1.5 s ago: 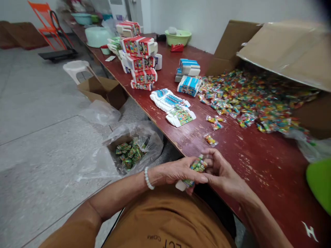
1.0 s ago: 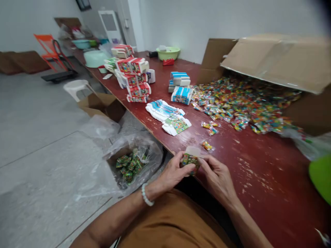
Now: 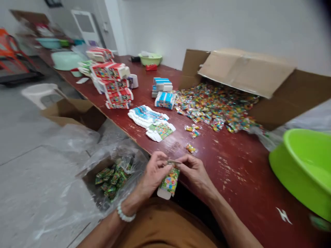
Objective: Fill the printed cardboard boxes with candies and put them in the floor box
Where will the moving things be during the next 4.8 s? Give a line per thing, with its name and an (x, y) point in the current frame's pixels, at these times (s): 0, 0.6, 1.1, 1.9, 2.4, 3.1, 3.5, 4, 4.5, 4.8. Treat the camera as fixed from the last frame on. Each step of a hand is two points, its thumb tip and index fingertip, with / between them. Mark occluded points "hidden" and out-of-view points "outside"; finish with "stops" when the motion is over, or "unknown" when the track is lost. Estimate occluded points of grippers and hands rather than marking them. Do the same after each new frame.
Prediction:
green printed candy box: (170, 180) (169, 175) (168, 178) (171, 179) (171, 183) (149, 184) (164, 177) (164, 181) (163, 180) (160, 180)
small wrapped candy: (191, 148) (191, 148) (191, 148) (191, 148) (191, 148) (172, 168) hidden hidden hidden hidden
left hand: (174, 166)/(169, 160) (168, 154)/(178, 171) (172, 161)/(176, 175) (174, 161)/(181, 171) (177, 167)/(177, 164) (156, 187)/(157, 183) (170, 178)/(171, 167) (169, 163)/(174, 168) (162, 155)/(175, 160) (167, 162)/(171, 160)

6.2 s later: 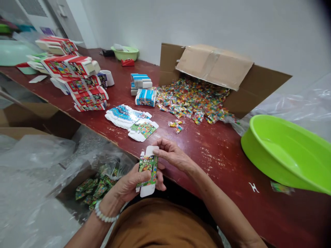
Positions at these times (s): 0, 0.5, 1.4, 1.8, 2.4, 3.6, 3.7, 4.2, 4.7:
green printed candy box: (147, 172) (149, 162) (149, 171) (149, 171) (148, 194) (145, 172) (145, 175) (144, 176) (140, 177)
left hand: (153, 175)/(162, 171) (160, 162)/(159, 162) (150, 158)/(151, 155) (145, 152)/(158, 155) (153, 178)/(153, 175) (143, 155)/(152, 161) (148, 159)/(153, 160) (137, 151)/(152, 153) (145, 160)/(147, 155)
right hand: (153, 151)/(152, 149) (154, 154)/(155, 158) (151, 158)/(154, 158) (149, 156)/(150, 157) (174, 128)/(174, 127) (155, 152)/(156, 148) (150, 162)/(150, 152) (147, 161)/(147, 163) (143, 170)/(142, 170)

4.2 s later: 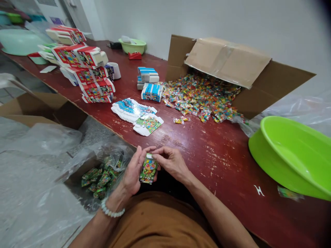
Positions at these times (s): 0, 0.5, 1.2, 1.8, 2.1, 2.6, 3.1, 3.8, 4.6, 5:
green printed candy box: (148, 124) (148, 124) (151, 126) (146, 173) (147, 166) (150, 167) (150, 160) (147, 168) (147, 166) (152, 186)
left hand: (142, 145)/(156, 148) (149, 154)/(152, 150) (130, 151)/(124, 140) (152, 171)/(161, 173) (161, 175)/(158, 180) (167, 171)/(161, 175) (155, 156)/(143, 145) (150, 153)/(145, 148) (145, 148)/(153, 145) (156, 171)/(157, 170)
right hand: (152, 155)/(152, 157) (147, 164)/(146, 163) (159, 121)/(165, 122) (155, 153)/(157, 149) (154, 162)/(151, 160) (155, 164)/(156, 156) unknown

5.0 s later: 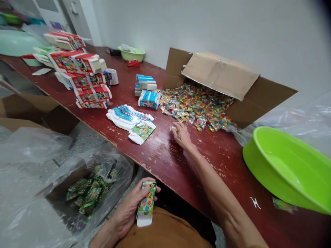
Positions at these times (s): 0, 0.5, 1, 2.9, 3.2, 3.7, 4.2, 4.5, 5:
green printed candy box: (146, 202) (122, 200) (141, 180) hidden hidden hidden hidden hidden hidden
green printed candy box: (142, 132) (142, 132) (142, 132) (142, 132) (142, 131) (145, 172) (148, 172) (148, 167) (152, 175)
small wrapped candy: (174, 129) (170, 141) (145, 171) hidden hidden hidden hidden hidden hidden
left hand: (151, 185)/(152, 182) (128, 203)/(130, 197) (148, 183)/(146, 170) (102, 169)/(98, 161) (117, 159)/(113, 150) (147, 170)/(161, 170) (155, 175)/(158, 180) (157, 165)/(155, 167) (154, 166)/(149, 160)
right hand: (171, 131)/(167, 128) (166, 141)/(169, 142) (142, 168)/(149, 170) (145, 132)/(152, 126) (150, 129)/(156, 129) (152, 150)/(153, 150) (155, 164)/(152, 148) (151, 159)/(153, 152) (155, 158)/(157, 160)

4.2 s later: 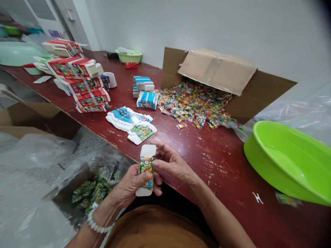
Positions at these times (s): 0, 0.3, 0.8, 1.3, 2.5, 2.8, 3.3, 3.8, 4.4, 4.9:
green printed candy box: (146, 171) (148, 166) (152, 174) (147, 175) (146, 175) (149, 184) (132, 191) (147, 174) (144, 179) (143, 181)
small wrapped candy: (182, 125) (182, 125) (182, 125) (182, 125) (182, 125) (182, 125) (182, 130) (149, 168) hidden hidden
left hand: (154, 174)/(157, 179) (157, 164)/(155, 166) (153, 165)/(149, 159) (149, 157)/(155, 159) (147, 155)/(154, 153) (151, 177)/(151, 172) (137, 193)/(139, 189) (154, 174)/(155, 164) (147, 159)/(150, 162) (145, 163)/(149, 162)
right hand: (153, 163)/(150, 147) (150, 158)/(152, 152) (154, 157)/(157, 159) unknown

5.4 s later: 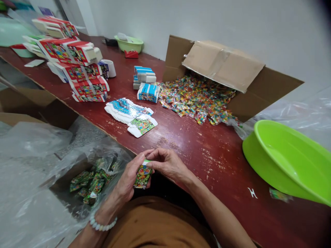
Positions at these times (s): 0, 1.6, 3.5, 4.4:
green printed candy box: (142, 125) (144, 128) (151, 167) (154, 171)
left hand: (146, 153)/(153, 150) (117, 143)/(114, 133) (165, 164)/(163, 172) (155, 159)/(153, 158)
right hand: (145, 165)/(148, 163) (156, 125)/(159, 128) unknown

